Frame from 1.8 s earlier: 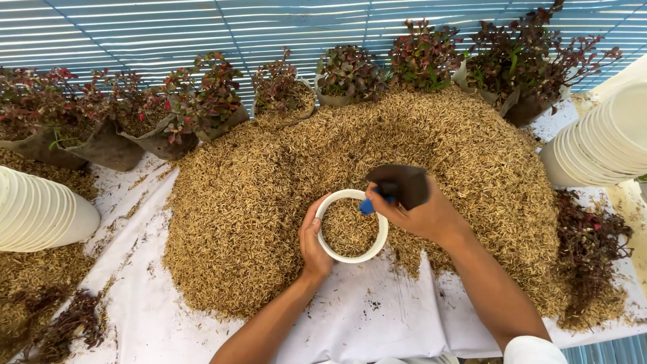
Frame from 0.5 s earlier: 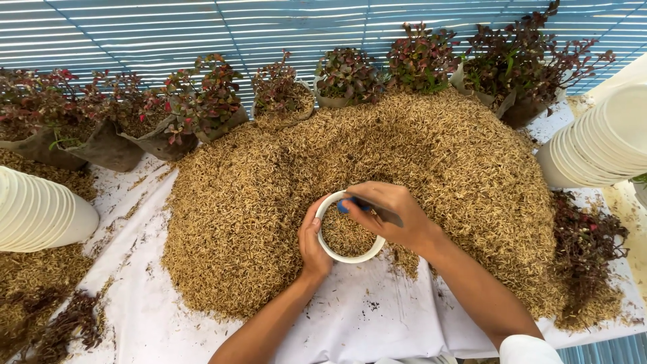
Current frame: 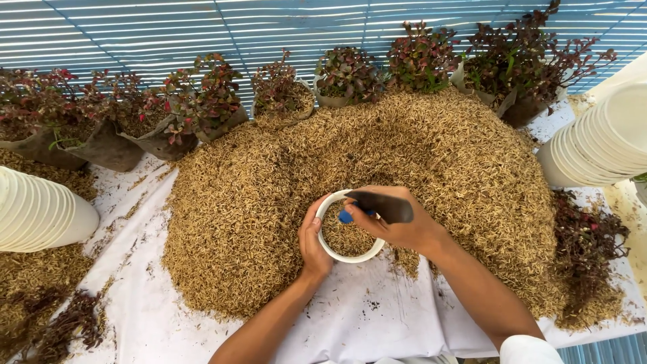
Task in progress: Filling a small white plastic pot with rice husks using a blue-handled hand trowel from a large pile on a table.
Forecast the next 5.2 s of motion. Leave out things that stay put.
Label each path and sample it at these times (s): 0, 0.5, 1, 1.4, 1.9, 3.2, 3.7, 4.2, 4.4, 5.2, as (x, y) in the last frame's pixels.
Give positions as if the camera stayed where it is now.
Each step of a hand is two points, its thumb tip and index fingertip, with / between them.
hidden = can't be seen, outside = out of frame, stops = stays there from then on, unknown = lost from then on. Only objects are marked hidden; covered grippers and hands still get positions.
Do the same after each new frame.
blue-handled hand trowel: (372, 207) (369, 206) (381, 200) (388, 208) (380, 215) (360, 217) (374, 203) (382, 210) (387, 216) (373, 213)
right hand: (346, 213)/(341, 210) (344, 207)/(338, 200) (360, 202)/(356, 194) (370, 219)/(378, 222) (365, 217)/(361, 213) (340, 232)/(334, 227) (354, 215)/(350, 209) (364, 220)/(363, 216) (368, 230)/(365, 226) (356, 228)/(357, 228)

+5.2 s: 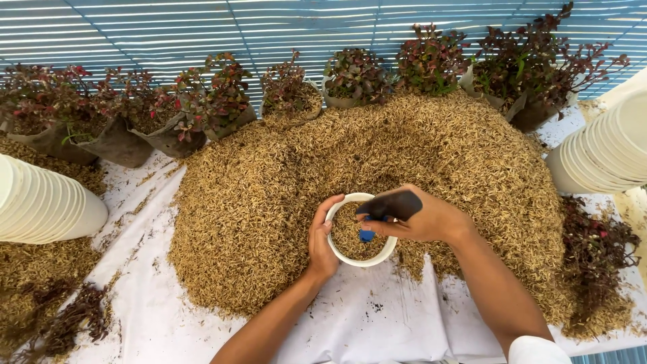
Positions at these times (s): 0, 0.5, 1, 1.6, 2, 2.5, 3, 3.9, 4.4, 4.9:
blue-handled hand trowel: (380, 212) (375, 212) (390, 206) (374, 203) (417, 187) (413, 248) (407, 233) (415, 204) (407, 237) (396, 248)
left hand: (331, 224)/(342, 197) (330, 225)/(341, 198) (331, 223)/(343, 196) (344, 243)/(342, 193) (341, 238)/(344, 195) (336, 232)/(342, 198) (335, 234)/(336, 195) (328, 227)/(342, 196) stops
right hand: (363, 227)/(363, 227) (354, 228)/(353, 226) (368, 212)/(365, 205) (358, 218)/(368, 211) (416, 192)/(414, 224) (407, 249)/(410, 268) (397, 227)/(396, 247) (416, 203)/(410, 220) (412, 240)/(409, 260) (399, 254)/(408, 273)

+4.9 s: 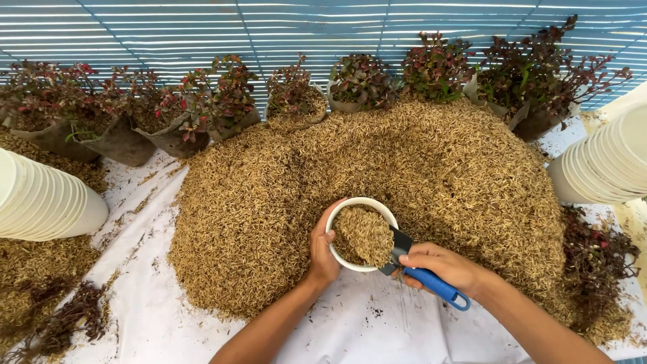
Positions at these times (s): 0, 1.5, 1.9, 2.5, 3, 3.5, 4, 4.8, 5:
blue-handled hand trowel: (396, 255) (423, 245) (418, 236) (402, 193) (397, 185) (384, 198) (386, 195) (376, 208) (370, 215)
right hand: (399, 260)/(407, 280) (424, 250)/(429, 274) (419, 240)/(430, 266) (381, 197)/(378, 207) (370, 186)/(378, 205) (358, 203)/(372, 215) (358, 202)/(355, 192) (350, 222)/(355, 227) (346, 230)/(352, 231)

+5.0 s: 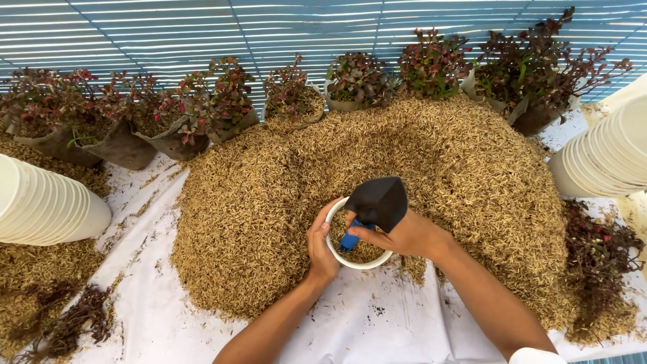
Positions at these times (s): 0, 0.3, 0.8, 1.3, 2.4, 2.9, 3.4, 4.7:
blue-handled hand trowel: (369, 212) (397, 203) (402, 201) (381, 208) (374, 206) (369, 213) (386, 222) (391, 178)
right hand: (345, 228)/(351, 229) (371, 214)/(370, 211) (373, 213)/(376, 211) (363, 216)/(371, 211) (361, 220)/(365, 216) (359, 227)/(360, 219) (368, 228)/(356, 221) (400, 188)/(406, 165)

